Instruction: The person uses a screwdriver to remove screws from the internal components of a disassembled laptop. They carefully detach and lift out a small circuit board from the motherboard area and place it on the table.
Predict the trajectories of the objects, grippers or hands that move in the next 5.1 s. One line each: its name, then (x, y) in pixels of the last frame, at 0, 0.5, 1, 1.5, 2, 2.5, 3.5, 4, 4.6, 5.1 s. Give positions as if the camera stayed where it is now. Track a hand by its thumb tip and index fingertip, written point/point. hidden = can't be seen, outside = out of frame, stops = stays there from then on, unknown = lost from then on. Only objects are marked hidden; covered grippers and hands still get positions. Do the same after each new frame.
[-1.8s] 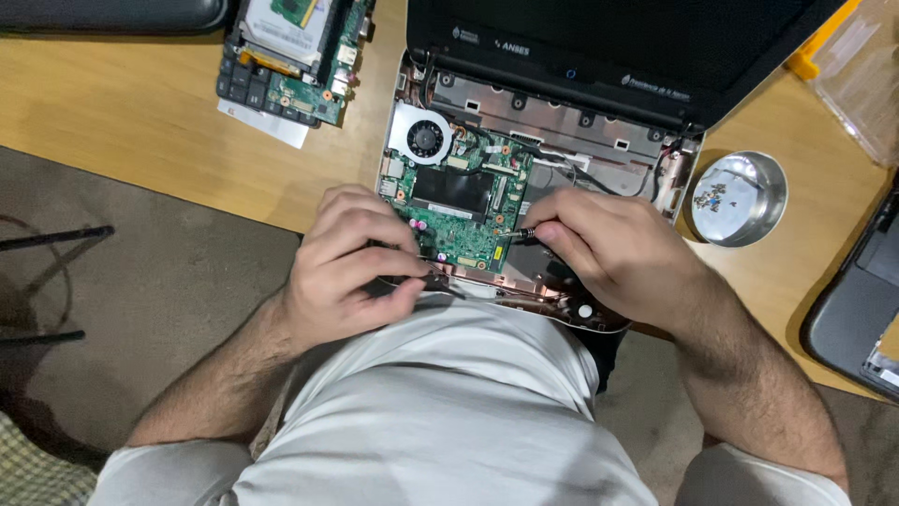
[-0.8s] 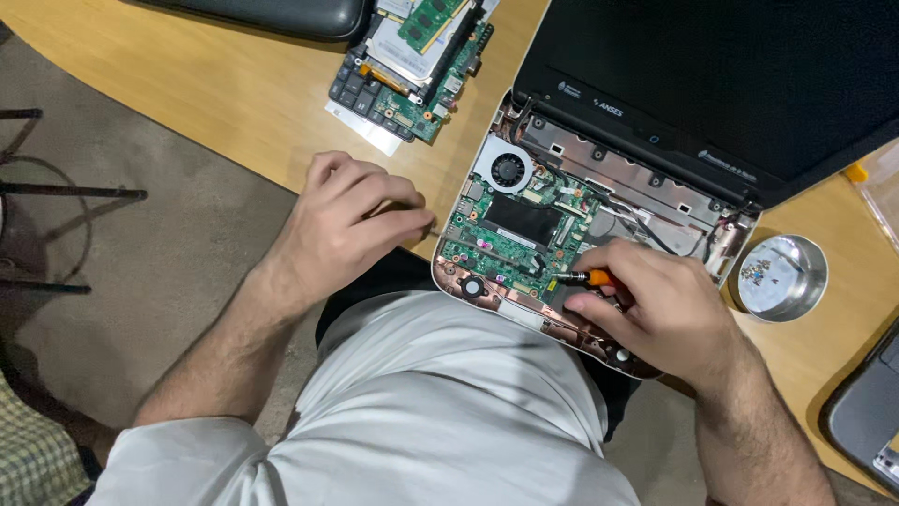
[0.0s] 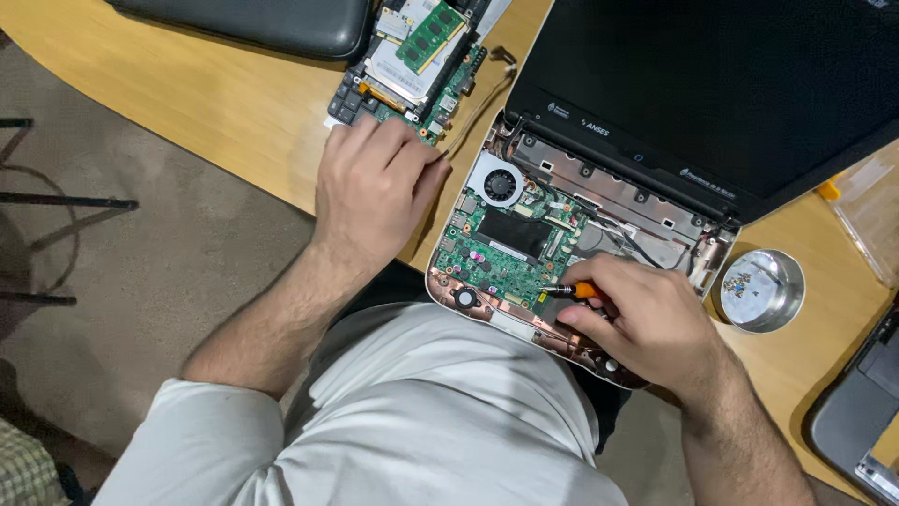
orange-handled screwdriver: (583, 291) (591, 291) (631, 269) (617, 261) (604, 248) (603, 251) (582, 244) stops
left hand: (444, 153)/(429, 161) (448, 228)/(458, 200) (453, 217)/(500, 209) (557, 226)/(569, 199) (583, 194)/(591, 185) (596, 188)/(574, 189) (572, 203)/(573, 196) (573, 214)/(572, 205) (577, 224)/(570, 212) (584, 213)/(574, 209)
right hand: (559, 309)/(562, 281) (578, 296)/(581, 280) (618, 271)/(616, 250) (610, 265)/(609, 244) (603, 263)/(611, 247) (598, 249)/(608, 246) (589, 261)/(597, 241) (589, 259)/(595, 245) (586, 256)/(596, 249) (585, 264)/(590, 252)

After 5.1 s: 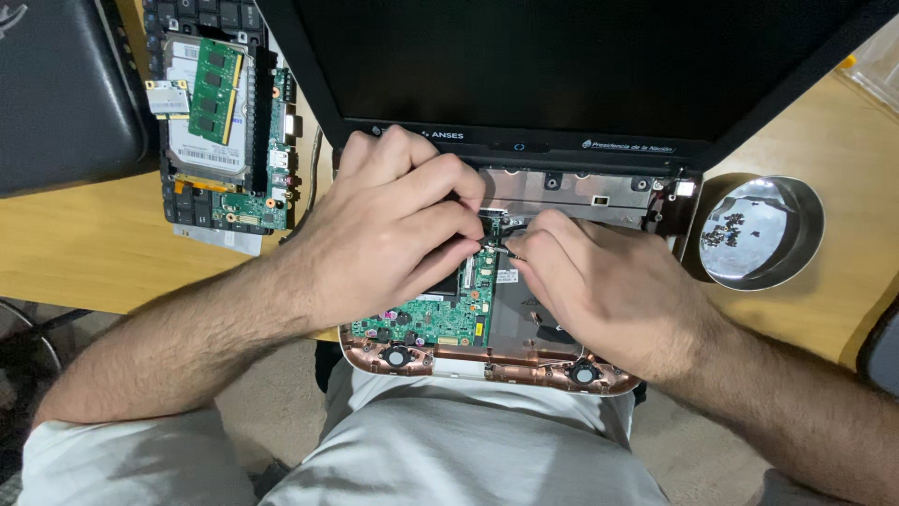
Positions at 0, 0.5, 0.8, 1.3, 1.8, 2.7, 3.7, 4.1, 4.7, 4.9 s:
orange-handled screwdriver: (511, 253) (507, 249) (506, 249) (506, 251) (506, 250) (540, 272) (569, 253) (566, 248) (544, 285) (541, 285)
left hand: (484, 232)/(469, 233) (480, 229)/(468, 232) (477, 228)/(468, 234) (478, 224)/(470, 232) (480, 225)/(468, 234) (477, 230)/(472, 229) (464, 230)/(447, 230) (466, 239)/(463, 214) (466, 238)/(463, 221) (465, 242)/(449, 220)
right hand: (523, 268)/(527, 250) (529, 261)/(546, 267) (534, 251)/(544, 267) (544, 255)/(542, 269) (540, 254)/(543, 269) (521, 278)/(544, 257) (574, 248)/(541, 218) (550, 254)/(573, 235) (555, 275)/(565, 276) (538, 283)/(532, 266)

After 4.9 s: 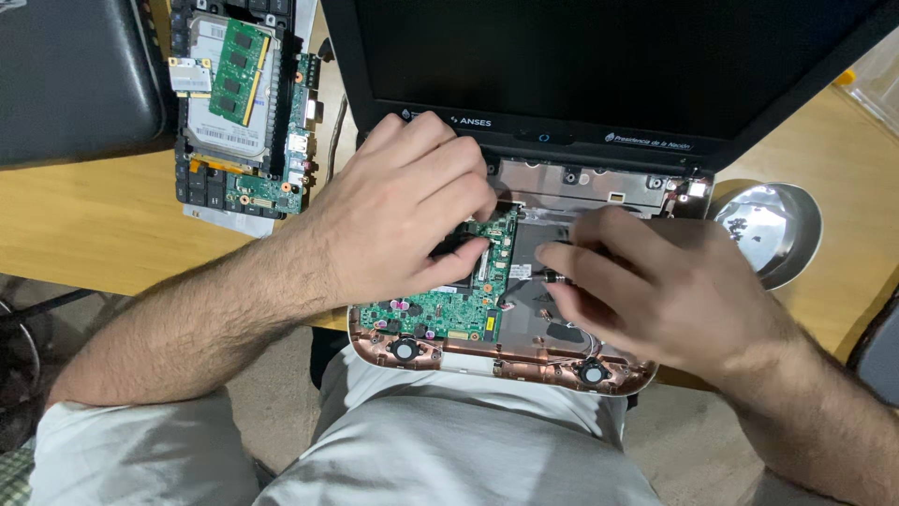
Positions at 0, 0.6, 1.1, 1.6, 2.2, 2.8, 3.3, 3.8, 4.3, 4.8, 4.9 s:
orange-handled screwdriver: (559, 278) (556, 276) (508, 276) (520, 244) (459, 217) (449, 211) (449, 217) (462, 232) (464, 233) (496, 252) (492, 251)
left hand: (487, 234)/(475, 209) (428, 242)/(408, 229) (409, 254)/(403, 249) (420, 282)/(410, 265) (414, 288)/(406, 260) (412, 285)/(405, 262) (414, 285)/(406, 265) (414, 283)/(406, 271) (426, 290)/(403, 269) (431, 293)/(410, 262) (433, 291)/(414, 260)
right hand: (555, 276)/(551, 259) (546, 278)/(552, 268) (501, 296)/(506, 265) (494, 265)/(498, 230) (438, 238)/(446, 205) (420, 233)/(434, 199) (426, 243)/(436, 210) (435, 252)/(447, 218) (433, 251)/(450, 218) (466, 272)/(484, 233) (463, 263)/(484, 235)

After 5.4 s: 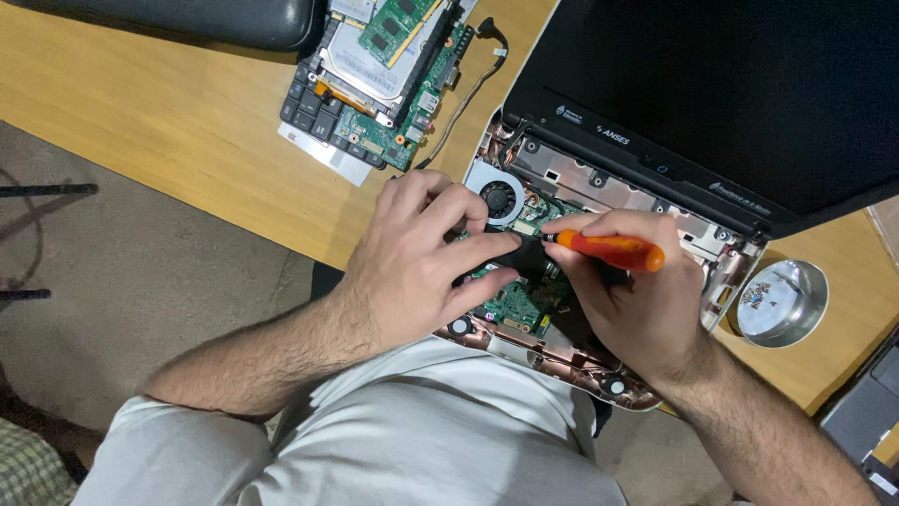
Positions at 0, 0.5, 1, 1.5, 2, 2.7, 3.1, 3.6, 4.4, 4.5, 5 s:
orange-handled screwdriver: (593, 246) (595, 248) (594, 255) (589, 257) (592, 259) (589, 262) (582, 261) (587, 259) (587, 253) (604, 251) (618, 246)
right hand: (550, 251)/(596, 230) (549, 256)/(594, 229) (548, 265)/(589, 237) (543, 258)/(595, 241) (547, 264)/(597, 250) (543, 268)/(593, 255) (539, 267)/(590, 253) (543, 266)/(592, 249) (548, 270)/(593, 243) (562, 262)/(614, 238) (567, 257)/(619, 233)

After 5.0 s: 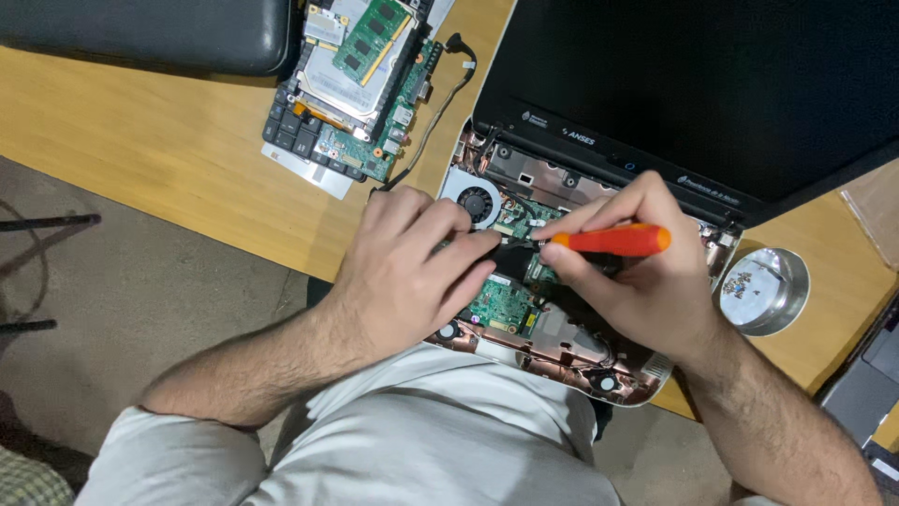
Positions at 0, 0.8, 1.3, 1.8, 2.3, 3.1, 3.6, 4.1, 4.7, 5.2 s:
orange-handled screwdriver: (590, 242) (649, 231) (665, 232) (706, 229) (684, 226) (593, 236) (614, 235) (585, 230) (556, 223) (553, 223)
left hand: (491, 260)/(491, 237) (532, 236)/(516, 240) (539, 223)/(546, 233) (533, 210)/(549, 228) (537, 225)/(545, 226) (477, 222)/(480, 208) (489, 223)/(493, 193) (493, 221)/(494, 205) (499, 215)/(499, 190) (501, 213)/(508, 197)
right hand: (543, 256)/(589, 229) (588, 229)/(649, 213) (606, 226)/(672, 211) (648, 207)/(715, 209) (622, 210)/(686, 205) (549, 237)/(583, 223) (564, 232)/(598, 224) (572, 227)/(566, 213) (548, 220)/(552, 200) (546, 226)/(551, 210)

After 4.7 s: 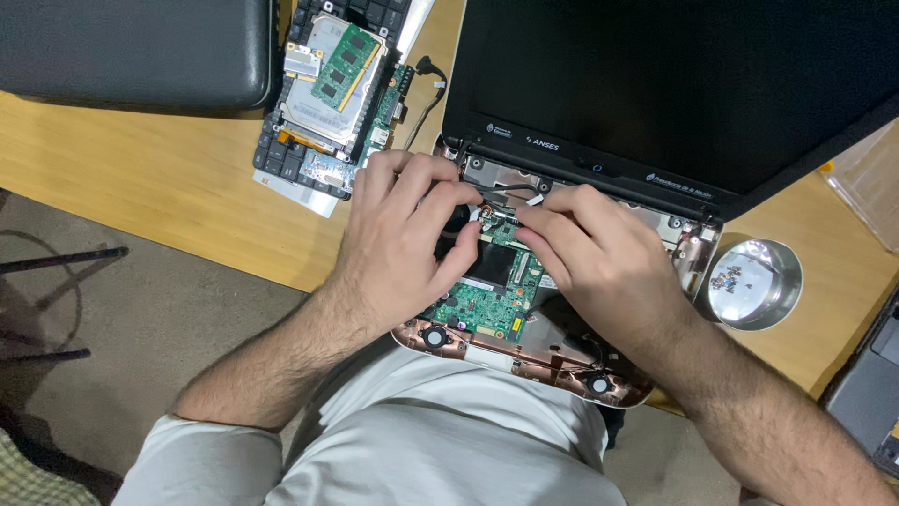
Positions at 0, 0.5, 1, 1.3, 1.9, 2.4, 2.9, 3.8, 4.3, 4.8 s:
orange-handled screwdriver: (530, 225) (526, 225) (540, 231) (537, 233) (538, 233) (543, 235) (537, 245) (511, 240) (533, 248) (515, 235)
left hand: (473, 220)/(471, 197) (476, 219)/(480, 203) (472, 226)/(487, 203) (476, 209)/(480, 204) (468, 213)/(478, 212) (472, 209)/(487, 203) (466, 220)/(478, 210) (470, 227)/(485, 217) (480, 227)/(485, 215) (487, 223)/(478, 214)
right hand: (522, 223)/(525, 203) (520, 228)/(522, 212) (526, 221)/(532, 217) (526, 223)/(531, 221) (524, 224)/(531, 221) (524, 235)/(537, 220) (522, 234)/(532, 230) (508, 242)/(522, 238) (523, 238)/(539, 239) (515, 234)/(525, 227)

